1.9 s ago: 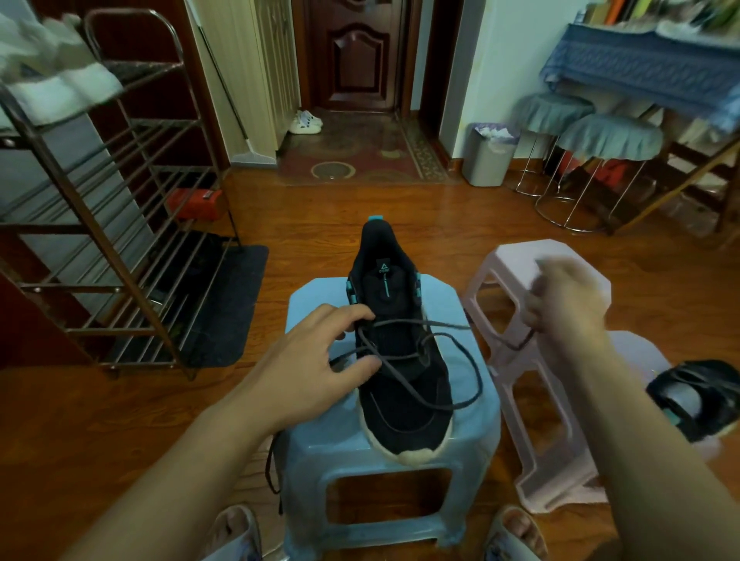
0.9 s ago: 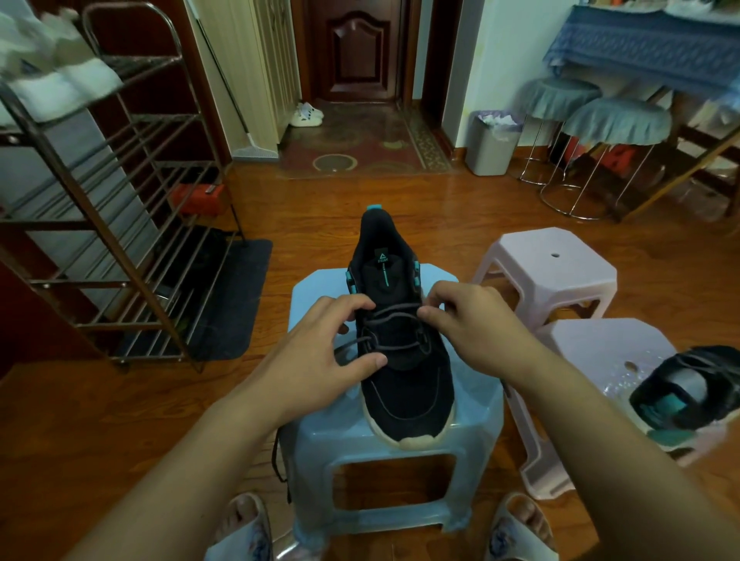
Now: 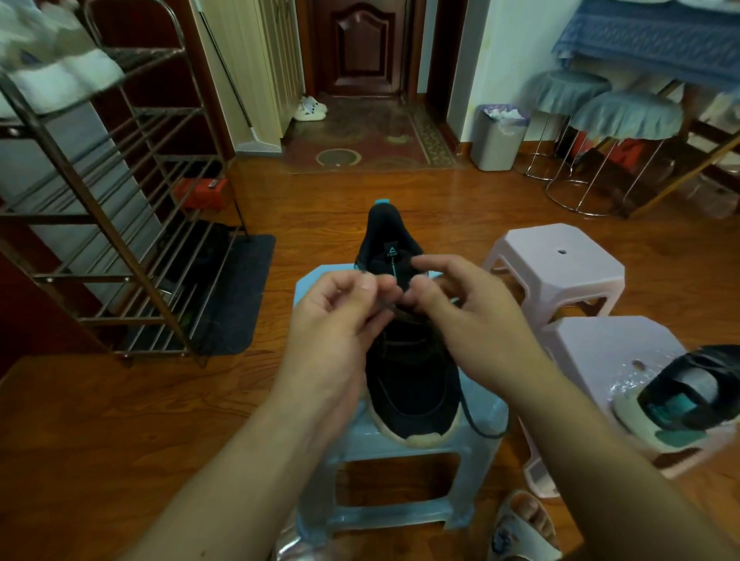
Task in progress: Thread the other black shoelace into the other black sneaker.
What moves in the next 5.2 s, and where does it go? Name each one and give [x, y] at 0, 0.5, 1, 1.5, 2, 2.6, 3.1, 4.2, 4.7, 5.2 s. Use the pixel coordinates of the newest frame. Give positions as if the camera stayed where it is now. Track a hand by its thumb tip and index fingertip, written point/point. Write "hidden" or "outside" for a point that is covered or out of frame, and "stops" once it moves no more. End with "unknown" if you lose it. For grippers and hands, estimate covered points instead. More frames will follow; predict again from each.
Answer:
black shoelace: [410, 322] [401, 323] [403, 326] [402, 324] [405, 325] [411, 327] [408, 329] [418, 332] [422, 335] [416, 326]
left hand: [368, 281]/[380, 280] [379, 290]/[386, 278] [375, 295]/[379, 302] [393, 296]/[396, 300] [399, 301]/[392, 314] [365, 285]/[391, 296] [399, 390]/[365, 370] [425, 432]/[389, 433] [425, 395]/[427, 364] [398, 360]/[416, 348]
right hand: [416, 277]/[413, 254] [421, 307]/[424, 290] [420, 300]/[412, 301] [407, 307]/[407, 293] [407, 306]/[407, 308] [545, 265]/[537, 272] [438, 368]/[454, 362] [465, 364]/[464, 400] [523, 309]/[514, 325] [455, 295]/[456, 292]

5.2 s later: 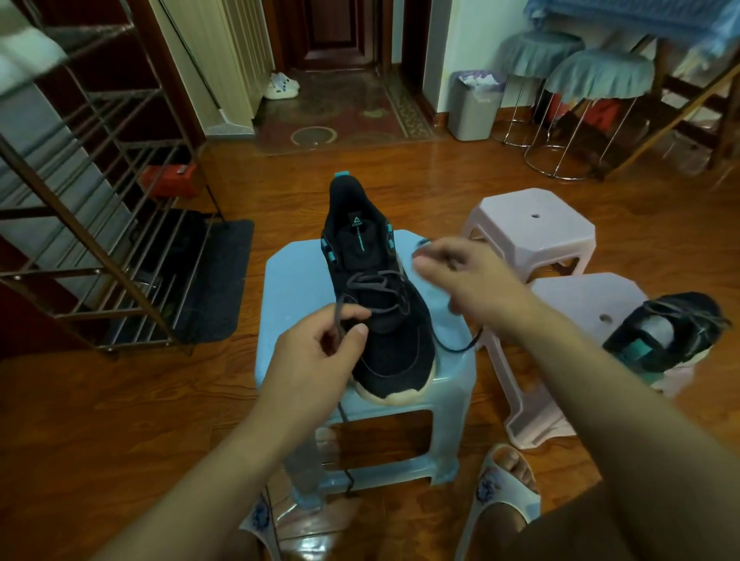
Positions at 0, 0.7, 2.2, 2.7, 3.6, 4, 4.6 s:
black shoelace: [377, 291] [379, 293] [396, 283] [395, 281] [370, 283] [354, 276] [357, 283]
left hand: [361, 324]/[376, 312] [326, 295]/[339, 325] [381, 250]/[391, 238] [387, 247]/[392, 247] [355, 290]/[338, 296] [178, 259]/[176, 272] [170, 303]/[157, 305]
right hand: [414, 259]/[417, 257] [559, 242]/[557, 256] [413, 257]/[411, 263] [397, 262]/[400, 269] [417, 281]/[379, 231] [429, 275]/[385, 232] [430, 274]/[388, 237]

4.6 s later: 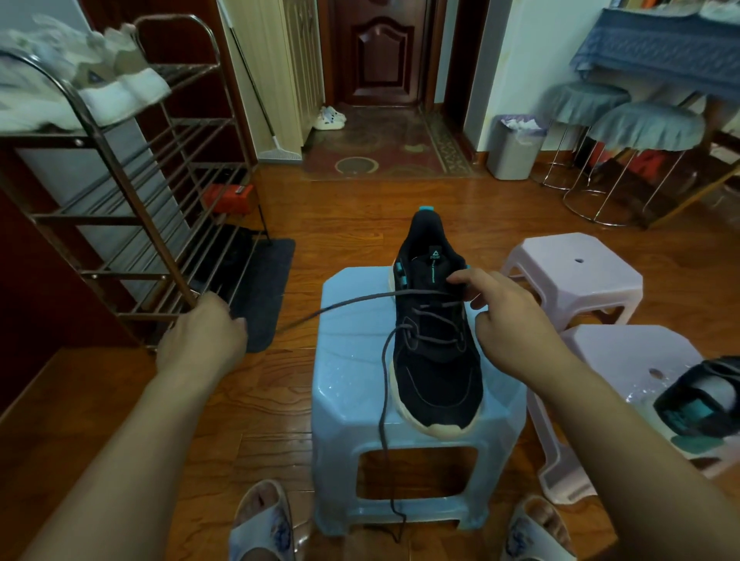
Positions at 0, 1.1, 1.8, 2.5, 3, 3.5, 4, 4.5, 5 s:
black shoelace: [410, 312] [404, 319] [408, 318] [430, 303] [426, 296] [430, 302] [429, 296] [436, 311] [437, 312]
left hand: [242, 314]/[229, 315] [394, 299]/[395, 309] [397, 279]/[396, 290] [407, 281]/[408, 249] [422, 300]/[408, 254] [414, 298]/[407, 250] [417, 299]/[410, 253] [416, 301]/[422, 283] [419, 303]/[424, 275]
right hand: [488, 312]/[449, 273] [424, 289]/[405, 271] [421, 287]/[404, 256] [577, 235]/[569, 226] [458, 239]/[464, 251] [471, 255]/[479, 233] [463, 252]/[463, 245] [476, 275]/[472, 272] [463, 269]/[459, 281]

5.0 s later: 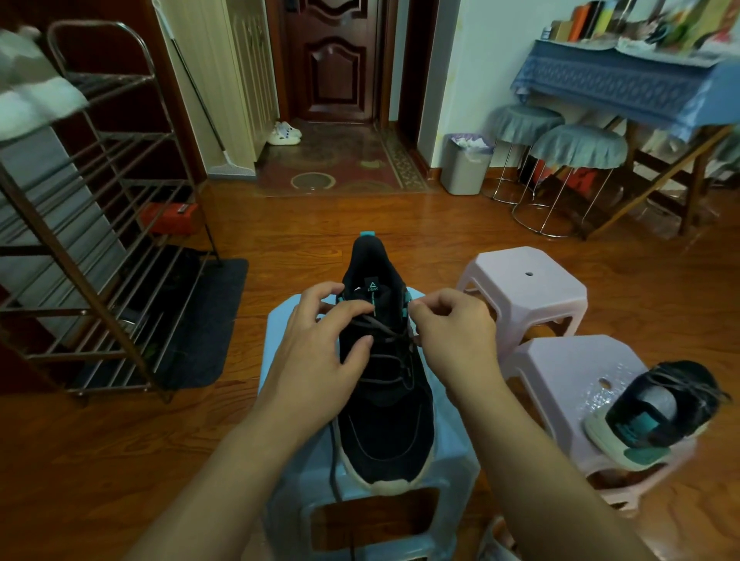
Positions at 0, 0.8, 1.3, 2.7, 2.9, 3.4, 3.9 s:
black sneaker with teal accents: [382, 368] [376, 372] [378, 372] [359, 383] stops
black shoelace: [388, 345] [395, 328] [388, 335] [377, 345] [366, 359] [363, 364] [368, 355]
left hand: [368, 338]/[372, 306] [369, 338]/[370, 303] [370, 337]/[370, 298] [352, 389]/[333, 356] [337, 431]/[332, 407] [235, 379]/[239, 315] [262, 356]/[269, 382]
right hand: [414, 298]/[410, 310] [549, 96]/[530, 93] [389, 275]/[402, 287] [441, 289]/[438, 298] [392, 422]/[390, 435] [511, 418]/[495, 425] [552, 367]/[539, 325]

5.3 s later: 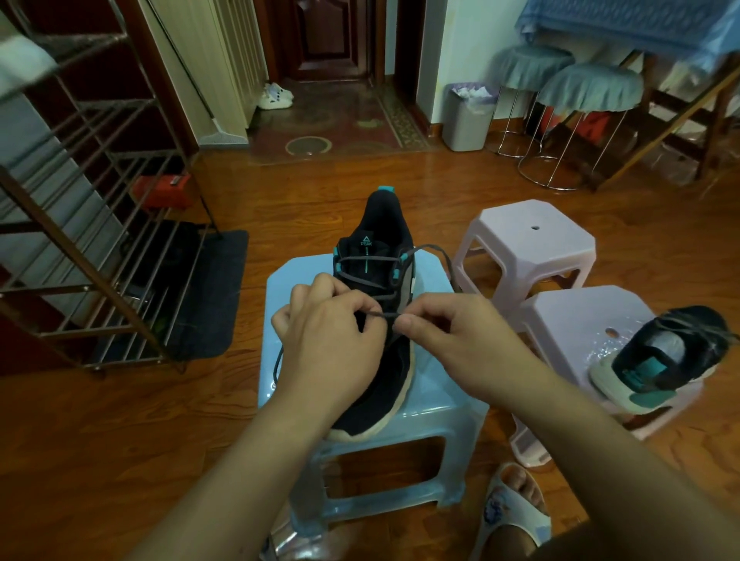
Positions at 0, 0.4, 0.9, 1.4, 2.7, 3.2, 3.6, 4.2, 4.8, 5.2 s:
black sneaker with teal accents: [372, 315] [372, 317] [373, 317] [377, 317] [363, 323] [358, 325] stops
black shoelace: [382, 295] [385, 301] [386, 299] [389, 299] [351, 308] [355, 309] [353, 299] [358, 306] [351, 313] [357, 311]
left hand: [375, 303]/[383, 312] [364, 301]/[386, 295] [371, 298]/[393, 301] [377, 295]/[399, 298] [138, 281]/[140, 273] [309, 286]/[308, 304] [63, 333]/[80, 313] [325, 308]/[332, 309] [316, 317]/[315, 335] [358, 342]/[354, 358]
right hand: [396, 316]/[393, 329] [411, 321]/[408, 320] [403, 307]/[401, 316] [402, 305]/[401, 316] [395, 286]/[375, 283] [403, 276]/[377, 282] [404, 269]/[378, 288] [403, 275]/[377, 282] [373, 325]/[368, 307] [373, 333]/[338, 273]

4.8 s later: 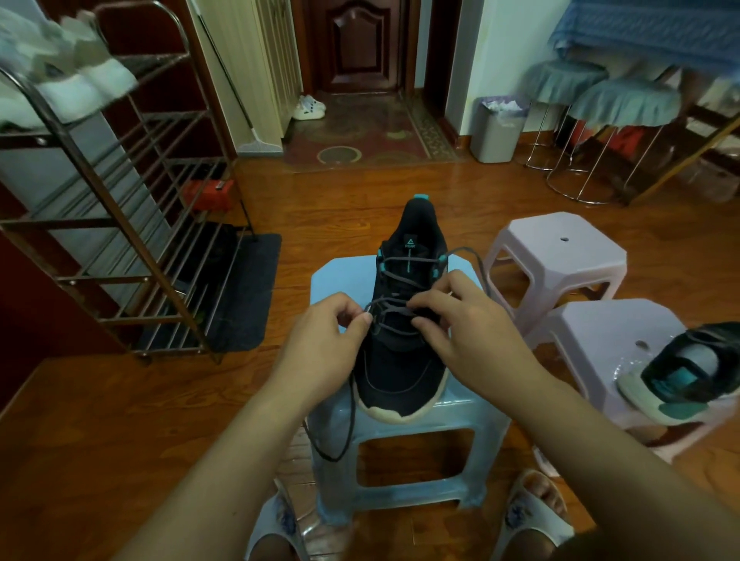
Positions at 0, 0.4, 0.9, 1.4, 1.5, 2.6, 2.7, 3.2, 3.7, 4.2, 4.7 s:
black shoelace: [395, 307] [407, 303] [426, 294] [429, 296] [419, 298] [403, 305] [404, 305] [403, 301] [400, 298] [404, 304] [409, 304]
left hand: [364, 309]/[363, 325] [407, 329]/[404, 343] [387, 294]/[422, 299] [423, 288]/[446, 279] [471, 343]/[490, 337] [388, 291]/[388, 287] [390, 289]/[388, 282] [387, 291]/[389, 291] [287, 263]/[299, 262] [390, 297]/[381, 286] [393, 296]/[376, 310]
right hand: [416, 319]/[411, 302] [418, 324]/[391, 268] [511, 314]/[464, 315] [471, 276]/[467, 283] [480, 268]/[477, 274] [417, 293]/[416, 295] [427, 297]/[416, 291] [418, 290]/[413, 293] [416, 283]/[419, 299] [435, 270]/[414, 293] [435, 271]/[412, 293]

